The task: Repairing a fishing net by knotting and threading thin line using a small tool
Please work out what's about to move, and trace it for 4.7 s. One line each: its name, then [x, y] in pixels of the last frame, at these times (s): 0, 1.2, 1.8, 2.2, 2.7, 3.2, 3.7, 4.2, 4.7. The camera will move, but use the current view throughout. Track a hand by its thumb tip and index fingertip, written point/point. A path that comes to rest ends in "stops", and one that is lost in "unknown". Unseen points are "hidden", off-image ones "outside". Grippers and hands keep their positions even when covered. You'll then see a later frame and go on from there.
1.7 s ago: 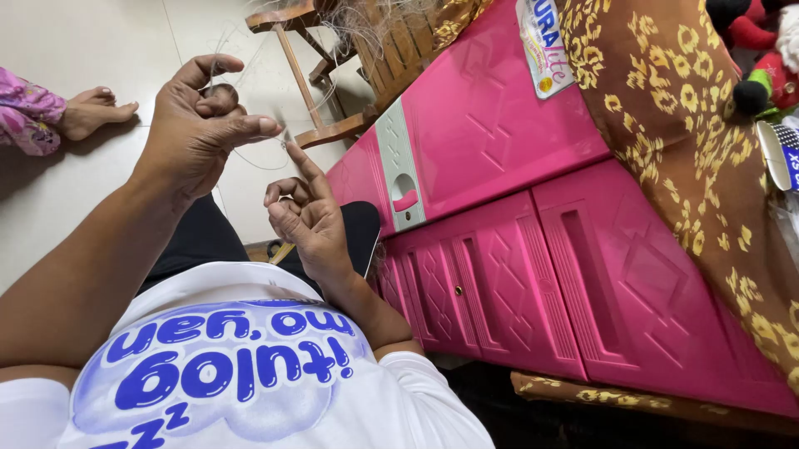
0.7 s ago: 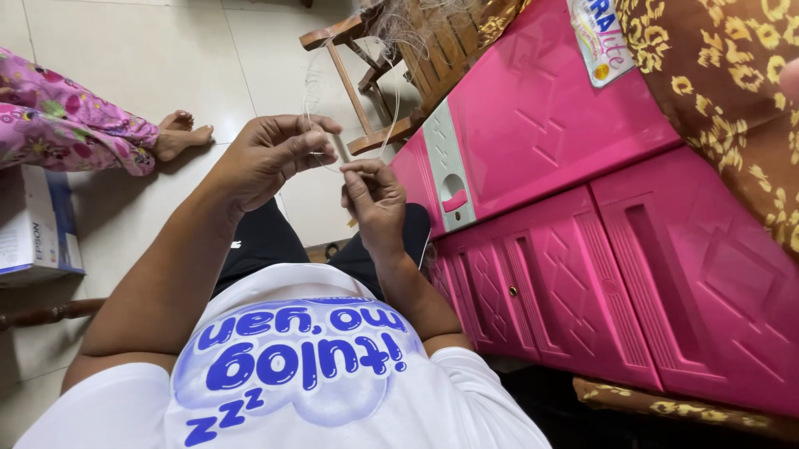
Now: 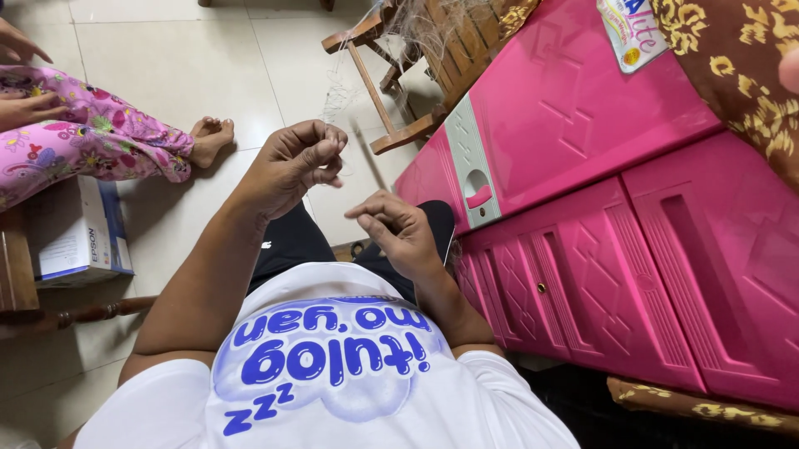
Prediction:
yellow netting needle: hidden [366, 241] [343, 241] [325, 250] [364, 210] [372, 158] [397, 159] [382, 139] [352, 176]
clear nylon fishing net: [333, 106] [290, 89] [314, 92] [306, 83] [306, 88] [330, 95] [312, 98] [328, 112] [345, 124]
left hand: [331, 140]/[337, 146] [282, 118]/[295, 123] [334, 138]/[319, 129] [330, 131]/[313, 121] [327, 128]/[317, 124] [346, 141]/[335, 134] [322, 139]/[314, 134] [339, 158]/[330, 155] [350, 172]/[341, 170]
right hand: [356, 217]/[348, 210] [381, 206]/[365, 200] [341, 225]/[319, 217] [331, 255]/[307, 266] [365, 208]/[349, 198] [378, 143]/[367, 132] [401, 158]/[406, 148] [381, 145]/[378, 135] [349, 178]/[363, 164]

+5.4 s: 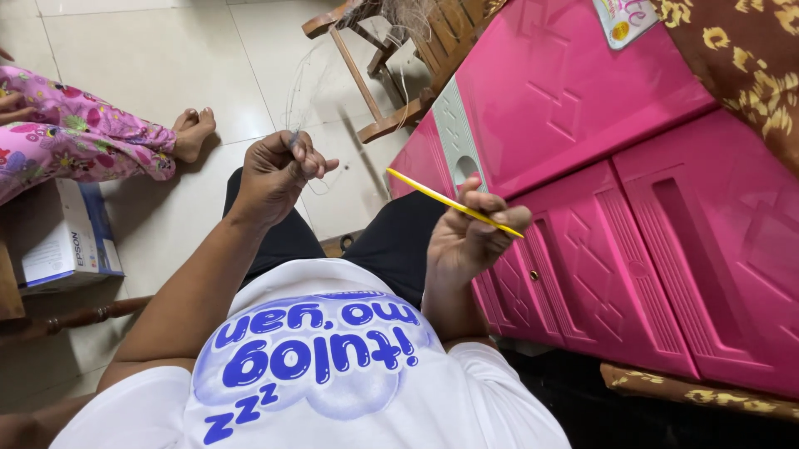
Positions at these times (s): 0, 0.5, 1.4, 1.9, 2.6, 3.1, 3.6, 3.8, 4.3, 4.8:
yellow netting needle: [453, 203] [446, 191] [351, 171] [334, 191] [407, 246] [395, 207] [414, 203] [400, 205] [398, 203] [382, 217]
clear nylon fishing net: [296, 112] [295, 114] [305, 128] [322, 134] [325, 135] [319, 136] [304, 125] [290, 120] [285, 114] [312, 117]
left hand: [310, 161]/[298, 159] [313, 163]/[299, 162] [328, 181]/[317, 168] [336, 178]/[328, 170] [344, 178]/[334, 173] [337, 179]/[328, 175] [327, 171]/[313, 168] [315, 166]/[295, 165] [303, 161]/[283, 154] [330, 165]/[326, 162]
right hand: [488, 224]/[500, 222] [450, 187]/[445, 181] [353, 176]/[350, 165] [330, 191]/[331, 177] [408, 298]/[398, 304] [373, 199]/[367, 195] [388, 188]/[385, 185] [377, 193]/[373, 190] [375, 192]/[370, 188] [364, 211]/[350, 167]

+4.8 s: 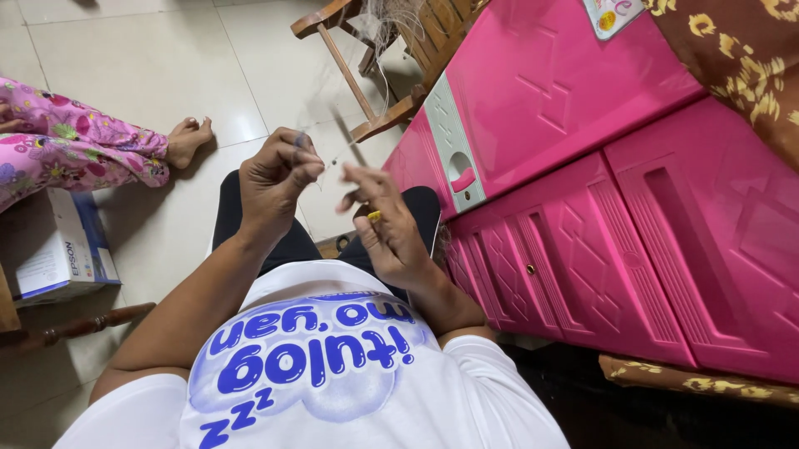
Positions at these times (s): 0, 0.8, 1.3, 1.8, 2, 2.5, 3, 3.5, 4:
yellow netting needle: [375, 217] [350, 175] [327, 159] [342, 208] [417, 237] [375, 209] [343, 157] [342, 146] [315, 205]
clear nylon fishing net: [303, 117] [287, 105] [289, 105] [286, 104] [281, 98] [279, 105] [280, 103] [295, 102] [291, 104]
left hand: [323, 165]/[318, 163] [298, 144]/[295, 148] [295, 138]/[296, 149] [305, 143]/[298, 144] [290, 141]/[290, 139] [304, 157]/[293, 145] [309, 166]/[291, 142] [303, 159]/[297, 135] [307, 163]/[295, 143]
right hand: [356, 212]/[342, 168] [350, 172]/[345, 169] [327, 158]/[327, 148] [342, 248]/[348, 243] [427, 245]/[435, 241] [351, 205]/[342, 205] [345, 167]/[342, 150] [331, 157]/[325, 157] [309, 244]/[302, 248]

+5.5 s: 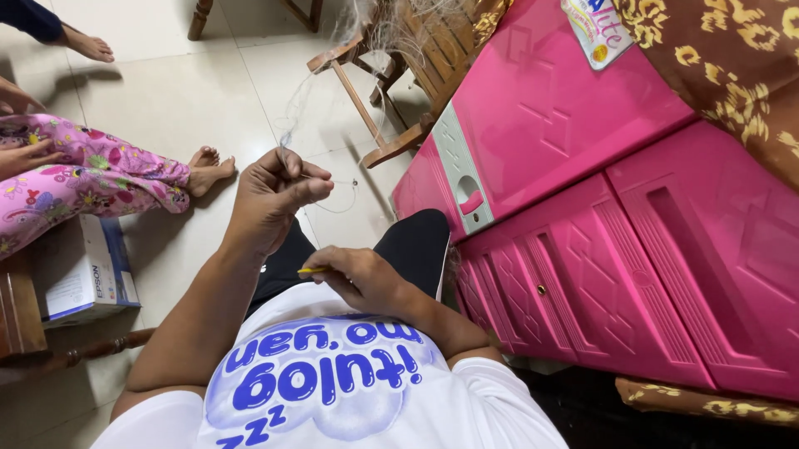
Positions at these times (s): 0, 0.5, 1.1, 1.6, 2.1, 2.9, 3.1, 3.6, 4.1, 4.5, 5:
yellow netting needle: [313, 269] [345, 187] [395, 188] [356, 143] [342, 167] [397, 235] [392, 219] [399, 225] [342, 255] [332, 179] [316, 207]
clear nylon fishing net: [291, 118] [284, 119] [272, 125] [288, 135] [300, 144] [286, 145] [284, 141] [269, 136] [293, 147] [284, 143] [295, 143]
left hand: [317, 182]/[294, 176] [309, 174]/[287, 170] [295, 166]/[279, 167] [309, 185]/[293, 184] [319, 195]/[302, 196] [294, 196]/[279, 196] [294, 188]/[281, 189] [284, 181]/[272, 177] [322, 208]/[298, 194] [304, 194]/[286, 188] [316, 194]/[298, 188]
right hand: [317, 272]/[307, 266] [353, 187]/[352, 159] [398, 185]/[410, 174] [357, 156]/[350, 134] [344, 171]/[344, 164] [378, 267]/[379, 266] [390, 221]/[387, 214] [394, 223]/[384, 222] [321, 260]/[296, 255] [334, 183]/[335, 176] [322, 203]/[326, 191]

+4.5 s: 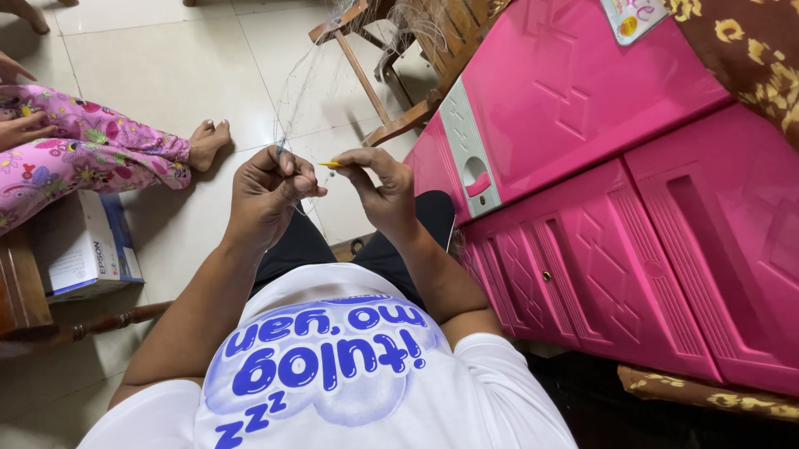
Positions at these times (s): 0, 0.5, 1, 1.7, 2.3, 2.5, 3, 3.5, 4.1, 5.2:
yellow netting needle: [335, 163] [318, 192] [384, 249] [435, 202] [420, 204] [419, 203] [403, 249] [329, 285] [370, 153] [443, 213]
clear nylon fishing net: [285, 125] [297, 125] [271, 116] [251, 114] [226, 107] [227, 103] [225, 101] [277, 112] stops
left hand: [306, 179]/[287, 172] [318, 178]/[299, 172] [293, 161]/[276, 160] [277, 159]/[258, 158] [248, 152]/[224, 149] [244, 147]/[222, 144] [256, 146]/[225, 145] [313, 173]/[294, 172] [281, 149]/[284, 154] [285, 149]/[283, 147]
right hand: [337, 167]/[338, 160] [325, 188]/[329, 176] [383, 254]/[384, 238] [423, 189]/[415, 185] [407, 194]/[399, 190] [406, 194]/[399, 190] [379, 245]/[378, 252] [299, 307]/[269, 293] [347, 146]/[350, 140] [424, 212]/[415, 201]

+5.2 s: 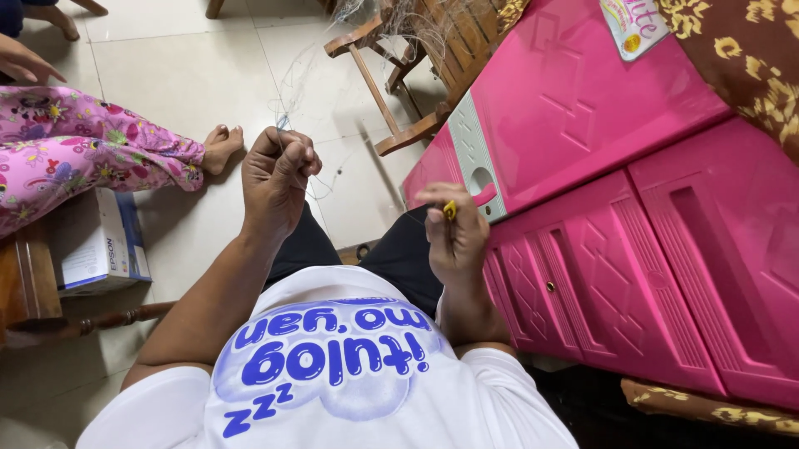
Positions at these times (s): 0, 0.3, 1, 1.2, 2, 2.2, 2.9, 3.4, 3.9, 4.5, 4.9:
yellow netting needle: [449, 210] [392, 203] [375, 162] [344, 164] [341, 190] [350, 193] [388, 193] [416, 223] [378, 250] [420, 206] [427, 205]
clear nylon fishing net: [286, 107] [290, 110] [299, 114] [300, 112] [317, 121] [309, 123] [292, 112] [311, 112] [330, 114] [323, 119] [311, 111]
left hand: [297, 145]/[295, 144] [304, 150]/[300, 147] [325, 168]/[307, 153] [324, 170]/[305, 151] [333, 175]/[320, 158] [335, 173]/[316, 162] [317, 167]/[301, 151] [318, 158]/[320, 150] [349, 169]/[341, 161] [336, 156]/[328, 149] [320, 143]/[318, 139]
right hand: [431, 208]/[423, 198] [382, 200]/[371, 183] [368, 164]/[353, 137] [341, 172]/[341, 154] [342, 186]/[343, 177] [346, 205]/[344, 206] [369, 190]/[361, 176] [377, 205]/[373, 201] [349, 240]/[333, 194] [393, 177]/[384, 182] [415, 201]/[439, 178]

